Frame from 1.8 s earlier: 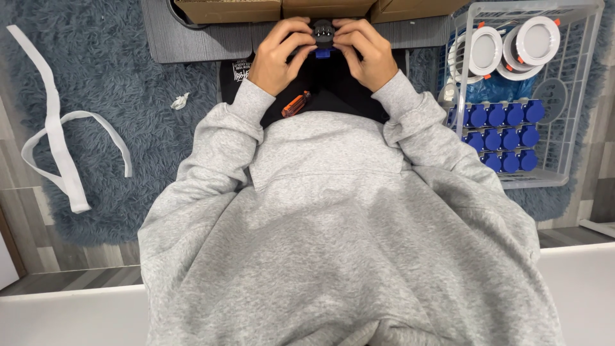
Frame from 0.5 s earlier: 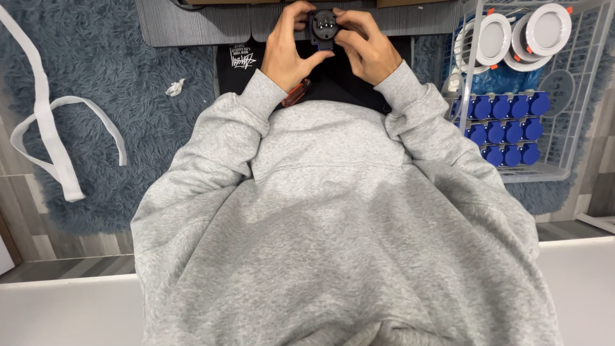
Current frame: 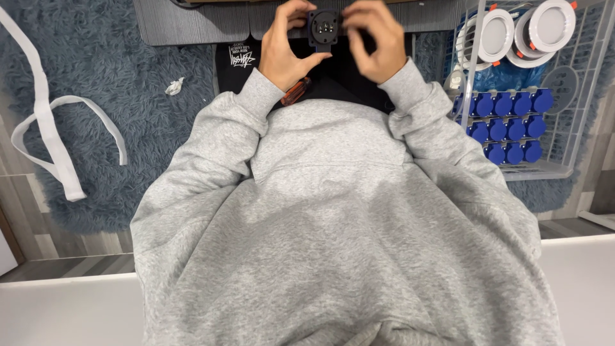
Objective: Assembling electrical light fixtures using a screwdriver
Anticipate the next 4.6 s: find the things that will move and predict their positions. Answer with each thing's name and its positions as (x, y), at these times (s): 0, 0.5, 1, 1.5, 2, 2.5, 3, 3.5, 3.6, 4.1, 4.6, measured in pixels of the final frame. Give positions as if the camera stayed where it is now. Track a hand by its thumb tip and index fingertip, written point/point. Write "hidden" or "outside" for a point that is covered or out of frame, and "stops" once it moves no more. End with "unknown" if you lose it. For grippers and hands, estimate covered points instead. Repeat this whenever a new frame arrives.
blue socket with flip lid and black back: (324, 29) (331, 36) (340, 38) (326, 31) (315, 25) (302, 30) (277, 13) (292, 42) (306, 48) (321, 53) (318, 54)
white plastic socket housing: hidden hidden hidden hidden hidden hidden outside (326, 48) (329, 50) (341, 49) (342, 49)
left hand: (327, 56)/(306, 6) (336, 58)/(314, 11) (324, 50)/(323, 27) (320, 49)/(327, 4) (330, 57)/outside (318, 58)/(296, 3) (272, 21)/outside (309, 66)/(294, 20) (318, 67)/(319, 28) (330, 75)/(328, 31) (329, 74)/(325, 26)
right hand: (352, 31)/(346, 25) (347, 22)/(350, 17) (357, 32)/(358, 16) (346, 18)/(339, 1) outside outside outside (318, 73)/(313, 21) (313, 77)/(313, 26) (325, 71)/(328, 23) (324, 71)/(327, 27)

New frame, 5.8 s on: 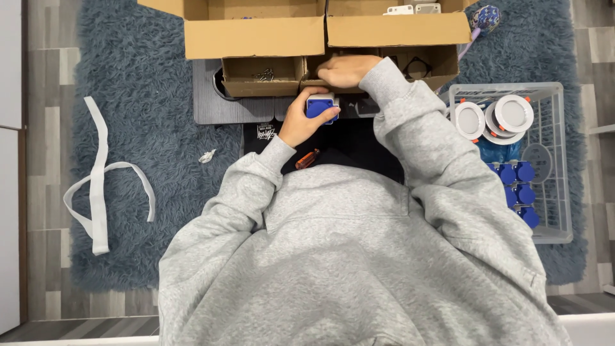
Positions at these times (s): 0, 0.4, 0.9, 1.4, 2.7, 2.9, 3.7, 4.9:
blue socket with flip lid and black back: (321, 109) (322, 107) (315, 107) (307, 113) (332, 128) (337, 137) (332, 146) (320, 105)
white plastic socket housing: (325, 98) (326, 99) (324, 101) (323, 111) (331, 111) (336, 118) (334, 128) (314, 114)
orange-handled screwdriver: (307, 160) (307, 160) (307, 160) (307, 160) hidden hidden hidden (332, 142)
small grey cable gland: hidden hidden (348, 64) (335, 111) hidden hidden hidden hidden
left hand: (336, 113)/(325, 92) (337, 113)/(326, 93) (329, 109)/(322, 91) (324, 108)/(321, 91) (353, 133)/(335, 99) (355, 139)/(342, 106) (347, 149)/(345, 121) (329, 119)/(319, 92)
right hand: (322, 73)/(330, 89) (317, 77)/(321, 87) (346, 72)/(343, 60) (337, 114)/(334, 102) (350, 107)/(349, 116) (350, 103)/(346, 118) (341, 113)/(341, 130) (337, 149)/(324, 135)

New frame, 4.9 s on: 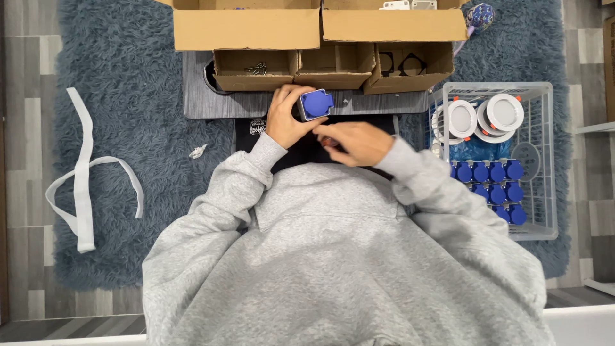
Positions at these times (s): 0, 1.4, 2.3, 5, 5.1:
orange-handled screwdriver: (328, 141) (371, 24) (392, 18) (343, 57) (344, 57)
small metal screw: hidden (267, 59) (264, 53) (323, 107) (323, 107)
left hand: (323, 118)/(313, 90) (288, 68)/(265, 38) (266, 58)/(260, 52) (320, 116)/(317, 97) (320, 116)/(316, 97)
right hand: (331, 148)/(318, 134) (373, 18)/outside (411, 12)/outside (356, 59)/(342, 45) (346, 64)/(348, 53)

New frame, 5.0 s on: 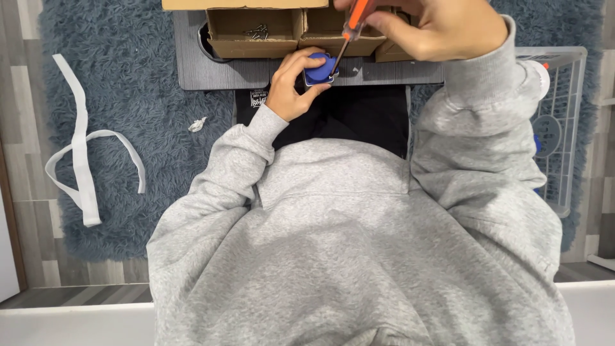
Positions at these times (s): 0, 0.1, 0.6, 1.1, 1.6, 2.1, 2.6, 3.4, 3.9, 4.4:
orange-handled screwdriver: (357, 16) (358, 16) (360, 8) outside (352, 19) (358, 7) (358, 6) (354, 9) (352, 13) (351, 26)
right hand: (372, 19)/(355, 1) (359, 25)/(362, 11) (353, 23)/outside (338, 17)/outside (365, 35)/outside (317, 21)/outside (333, 25)/outside (324, 22)/outside (341, 41)/outside (357, 48)/outside

